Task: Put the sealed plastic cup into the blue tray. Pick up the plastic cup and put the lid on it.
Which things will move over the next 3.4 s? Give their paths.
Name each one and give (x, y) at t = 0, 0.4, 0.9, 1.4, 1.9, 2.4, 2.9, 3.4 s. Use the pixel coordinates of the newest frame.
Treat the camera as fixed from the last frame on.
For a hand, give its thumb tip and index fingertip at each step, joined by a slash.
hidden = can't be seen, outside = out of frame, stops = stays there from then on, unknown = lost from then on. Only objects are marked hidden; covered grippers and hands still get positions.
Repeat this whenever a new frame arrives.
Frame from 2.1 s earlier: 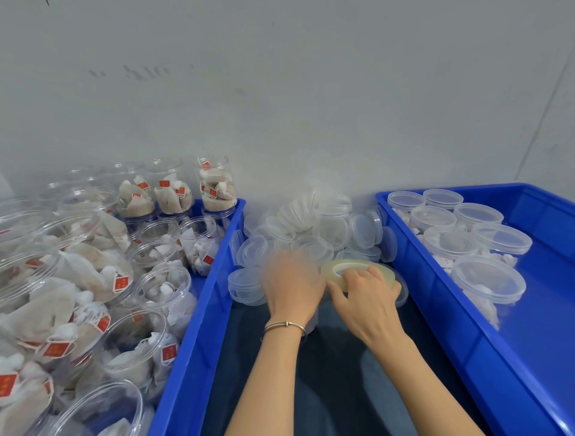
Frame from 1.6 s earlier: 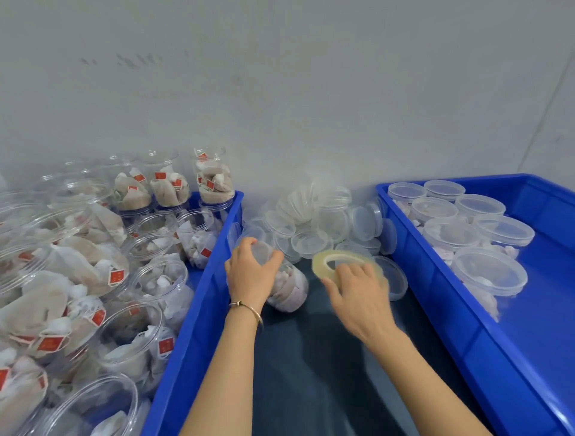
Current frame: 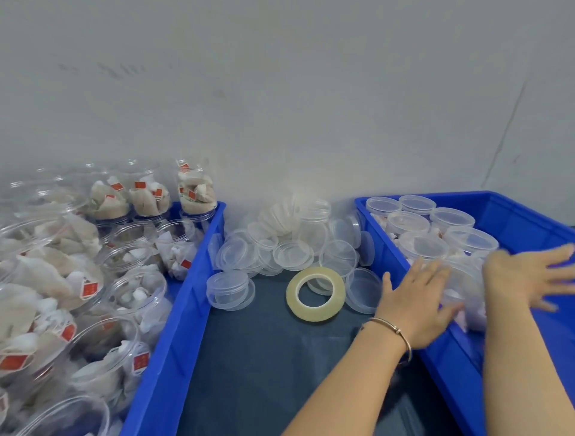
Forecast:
clear plastic cup of tea bags: (61, 236) (61, 236) (61, 236) (72, 255) (261, 287) (284, 316) (291, 326) (289, 333)
round translucent plastic lid: (365, 290) (365, 290) (365, 290) (365, 290) (365, 290) (364, 283) (298, 269) (282, 305)
left hand: (444, 292)/(434, 258) (232, 250)/(225, 231) (122, 251)/(90, 194) (99, 236)/(80, 218) (260, 260)/(261, 262) (323, 338)/(280, 301) (311, 337)/(281, 289) (306, 329)/(293, 294)
right hand: (503, 246)/(559, 245) (241, 240)/(236, 220) (176, 260)/(171, 241) (118, 278)/(132, 233) (240, 310)/(263, 255) (356, 302)/(361, 302) (313, 249)/(312, 258) (260, 321)/(257, 299)

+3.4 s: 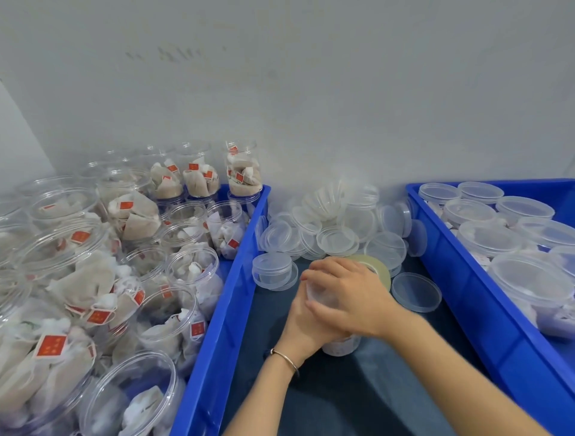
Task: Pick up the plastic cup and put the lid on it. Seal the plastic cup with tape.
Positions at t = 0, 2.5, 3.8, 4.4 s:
roll of clear yellowish tape: (362, 277) (357, 280) (373, 235) (388, 229)
clear plastic cup of tea bags: (335, 316) (329, 301) stops
left hand: (352, 314)/(340, 279) (352, 318)/(311, 264) (335, 218)/(334, 216) (355, 219)/(344, 224)
right hand: (309, 302)/(305, 280) (352, 275)/(352, 252) (376, 257)/(371, 259) (389, 249)/(380, 251)

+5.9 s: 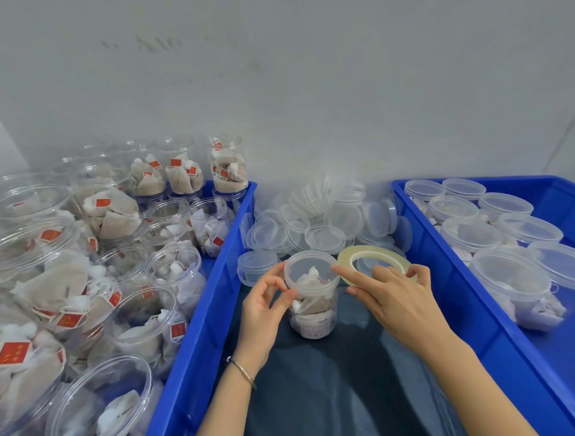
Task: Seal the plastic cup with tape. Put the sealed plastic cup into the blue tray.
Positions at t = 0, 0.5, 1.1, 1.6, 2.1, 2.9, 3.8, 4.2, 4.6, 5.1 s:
roll of clear yellowish tape: (375, 266) (373, 267) (399, 256) (335, 243) (339, 250) (356, 235) (390, 261) (357, 285) (380, 287) (380, 287)
clear plastic cup of tea bags: (313, 296) (312, 290) (303, 293) (308, 306) (303, 299) (307, 301) (297, 283) (298, 295) hidden hidden
round translucent plastic lid: (312, 271) (312, 266) (301, 271) (308, 285) (301, 275) (306, 275) (286, 252) (294, 267) hidden hidden
left hand: (299, 290)/(288, 292) (325, 301)/(306, 261) (320, 317)/(294, 271) (311, 332)/(299, 280) (301, 319)/(303, 249) (339, 273)/(324, 254) (310, 238)/(307, 238) (323, 259)/(314, 259) unknown
right hand: (354, 283)/(334, 257) (345, 276)/(335, 258) (390, 269)/(396, 277) (327, 261)/(328, 258) (327, 268)/(332, 267) (342, 260)/(350, 257) (363, 274)/(386, 291) (327, 306)/(334, 260) unknown

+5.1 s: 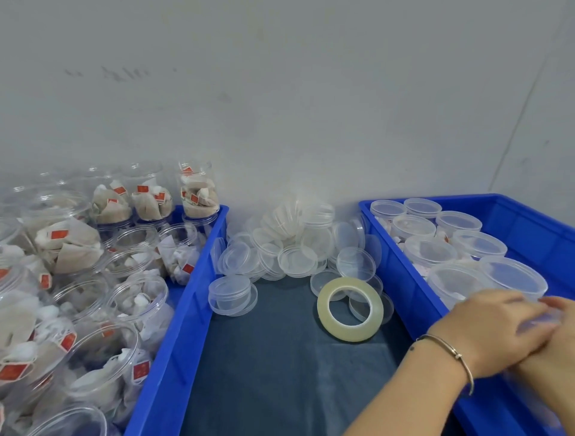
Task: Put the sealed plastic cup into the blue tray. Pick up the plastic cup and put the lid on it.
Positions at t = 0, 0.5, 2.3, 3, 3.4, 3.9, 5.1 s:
clear plastic cup of tea bags: (143, 311) (143, 311) hidden (286, 334) stops
round translucent plastic lid: (229, 288) (229, 288) (229, 288) (241, 286) (250, 286) (279, 254) (281, 306)

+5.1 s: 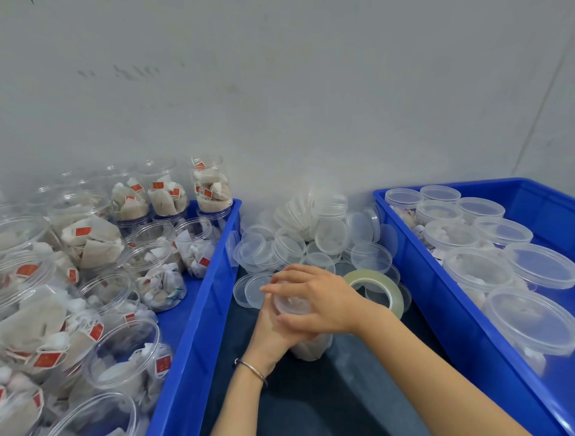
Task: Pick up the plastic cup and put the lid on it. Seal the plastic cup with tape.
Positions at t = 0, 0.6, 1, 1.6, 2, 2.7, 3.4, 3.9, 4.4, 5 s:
roll of clear yellowish tape: (372, 296) (372, 296) (372, 296) (348, 257) (342, 256) (367, 239) (398, 301) (383, 300) (368, 290) (378, 295)
clear plastic cup of tea bags: (304, 324) (306, 325) (309, 320) (310, 323) (310, 323) (310, 323) (310, 323) (305, 321) (305, 317) (296, 307)
round translucent plastic lid: (296, 297) (300, 298) (306, 297) (307, 296) (307, 296) (307, 296) (307, 296) (304, 296) (305, 295) (290, 284)
left hand: (325, 338)/(299, 287) (263, 286)/(273, 271) (332, 332)/(295, 271) (316, 240)/(313, 220) (340, 248)/(332, 227) (359, 251)/(345, 255) (286, 332)/(280, 337) (286, 327)/(277, 334) (278, 311)/(287, 291) (317, 315)/(288, 286)
right hand: (277, 311)/(260, 284) (273, 315)/(269, 281) (313, 269)/(304, 254) (360, 247)/(362, 274) (362, 251)/(357, 276) (358, 255)/(356, 255) (357, 333)/(334, 292) (356, 321)/(331, 281) (347, 312)/(316, 283) (374, 308)/(382, 308)

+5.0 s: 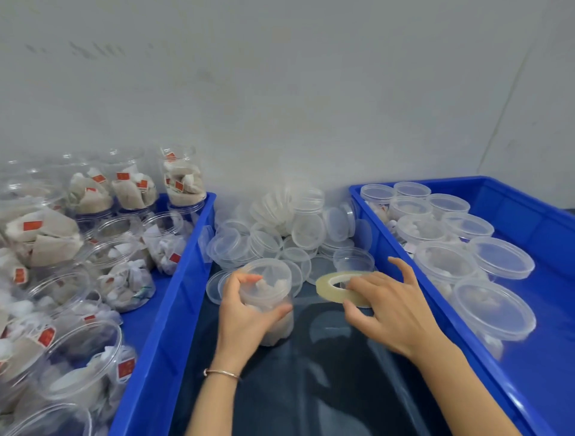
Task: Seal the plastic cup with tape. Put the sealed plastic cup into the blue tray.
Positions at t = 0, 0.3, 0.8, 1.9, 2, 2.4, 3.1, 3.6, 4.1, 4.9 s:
roll of clear yellowish tape: (352, 289) (358, 264) (298, 255) (303, 261) (303, 260) (317, 260) (325, 292) (303, 314) stops
clear plastic cup of tea bags: (270, 303) (267, 310) (272, 322) (260, 318) (260, 318) (259, 313) (246, 297) (306, 255) (565, 254) (485, 269)
round translucent plastic lid: (265, 280) (264, 288) (270, 300) (258, 289) (258, 289) (258, 284) (243, 273) (298, 237) (572, 218) (489, 248)
left hand: (292, 310)/(263, 282) (287, 328)/(263, 292) (280, 348)/(270, 278) (294, 284)/(278, 270) (294, 282)/(277, 268) (290, 281)/(281, 267) (273, 273)/(265, 262) (320, 246)/(314, 233) unknown
right hand: (348, 302)/(356, 301) (347, 276)/(357, 277) (295, 268)/(297, 261) (293, 279)/(305, 275) (291, 278)/(305, 274) (296, 282)/(317, 288) (297, 310)/(314, 310) (288, 288)/(312, 218) outside (501, 264)/(492, 250)

